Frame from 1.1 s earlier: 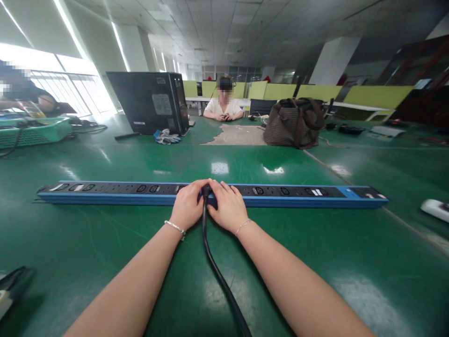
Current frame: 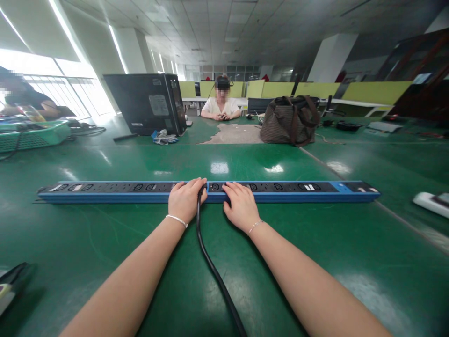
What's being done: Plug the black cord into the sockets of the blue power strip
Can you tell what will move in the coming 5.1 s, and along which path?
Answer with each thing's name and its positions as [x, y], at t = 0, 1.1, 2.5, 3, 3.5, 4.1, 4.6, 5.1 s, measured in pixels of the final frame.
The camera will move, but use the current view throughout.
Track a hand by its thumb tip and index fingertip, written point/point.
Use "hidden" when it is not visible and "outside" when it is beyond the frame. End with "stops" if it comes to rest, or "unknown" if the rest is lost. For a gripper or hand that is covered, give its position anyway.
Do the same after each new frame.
black power cord with plug: [207, 257] [204, 244] [135, 245] [141, 247] [143, 249] stops
left hand: [205, 190]/[207, 181] [202, 185]/[202, 177] [163, 186]/[162, 179] [164, 189]/[163, 180] [163, 185]/[165, 179] [164, 187]/[167, 179] stops

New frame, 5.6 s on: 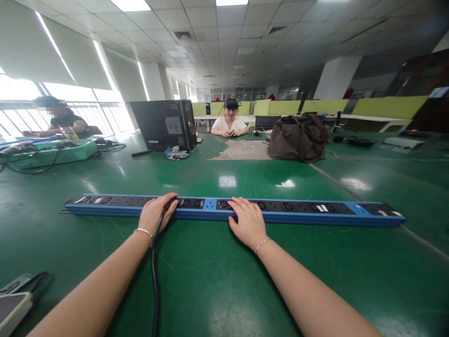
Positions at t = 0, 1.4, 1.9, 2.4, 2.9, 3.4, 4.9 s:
black power cord with plug: [154, 262] [150, 263] [137, 261] [97, 265] [92, 267] [68, 279] [70, 279]
left hand: [176, 202]/[177, 196] [176, 199]/[174, 197] [135, 185]/[126, 184] [102, 188]/[95, 187] [122, 197]/[126, 186] [109, 195]/[99, 196] [119, 196]/[113, 201]

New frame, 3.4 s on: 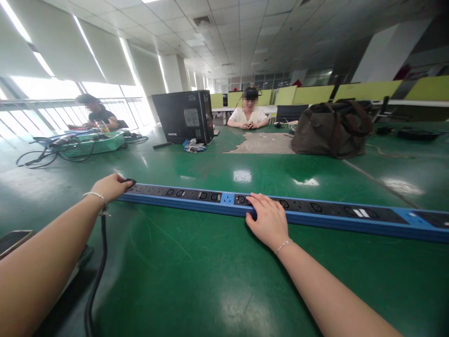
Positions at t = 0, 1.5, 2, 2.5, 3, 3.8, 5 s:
black power cord with plug: [105, 253] [106, 253] [109, 248] [114, 247] [117, 250] [116, 254] [116, 243]
left hand: [135, 184]/[127, 184] [143, 185]/[138, 189] [144, 185]/[139, 188] [145, 184]/[140, 185] [145, 184]/[135, 189] [142, 184]/[132, 191] [126, 163]/[118, 172]
right hand: [250, 212]/[246, 199] [253, 213]/[247, 200] [251, 212]/[247, 199] [254, 211]/[256, 198] stops

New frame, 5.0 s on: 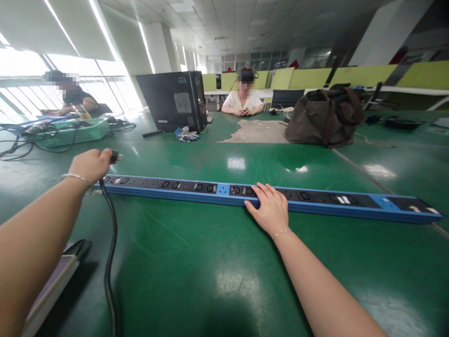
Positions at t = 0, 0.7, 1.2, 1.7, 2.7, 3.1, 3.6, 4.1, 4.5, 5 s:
black power cord with plug: [114, 236] [148, 252] [146, 254] [148, 256] [147, 258] [148, 257] [149, 262] [156, 252] [175, 253] [186, 247]
left hand: [115, 156]/[107, 165] [188, 176]/[180, 183] [189, 180]/[182, 185] [189, 183]/[185, 187] [191, 181]/[182, 187] [190, 182]/[182, 188] [190, 183]/[180, 188] [176, 171]/[174, 179] [211, 181]/[204, 193] [225, 182]/[214, 190]

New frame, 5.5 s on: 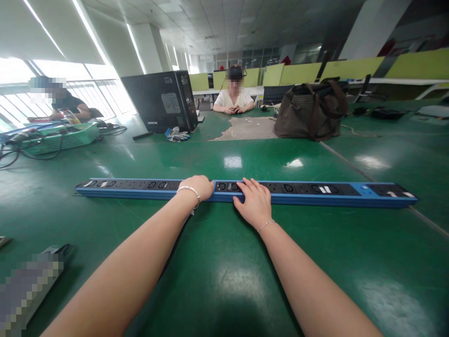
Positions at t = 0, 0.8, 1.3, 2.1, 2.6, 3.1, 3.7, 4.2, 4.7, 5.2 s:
black power cord with plug: [175, 245] [169, 259] [217, 269] [197, 248] [195, 244] [195, 245] [195, 243] [196, 241] [196, 241] [231, 229]
left hand: [215, 183]/[206, 188] [205, 204]/[201, 216] [216, 217]/[217, 226] [205, 197]/[206, 184] [205, 195]/[206, 183] [204, 194]/[206, 183] [204, 194]/[206, 184] [206, 194]/[206, 184] stops
right hand: [236, 196]/[237, 184] [236, 200]/[232, 187] [213, 203]/[207, 186] [206, 191]/[204, 182] [206, 190]/[205, 179] [208, 185]/[206, 180] [206, 186]/[205, 180] [207, 186]/[205, 179] [208, 186]/[206, 179] [239, 165]/[241, 160]

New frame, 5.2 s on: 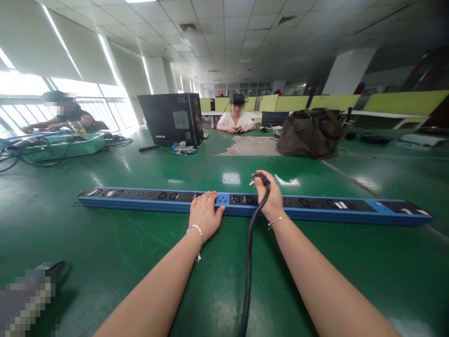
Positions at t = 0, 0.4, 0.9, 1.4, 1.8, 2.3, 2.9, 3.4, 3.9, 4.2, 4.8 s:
black power cord with plug: [250, 245] [266, 258] [266, 258] [262, 260] [262, 260] [265, 262] [262, 262] [258, 264] stops
right hand: [257, 177]/[256, 173] [270, 195]/[268, 190] [266, 196]/[264, 190] [266, 197]/[264, 189] [266, 197]/[264, 189] [265, 198]/[262, 190] [264, 198]/[261, 191] [262, 201]/[259, 193] stops

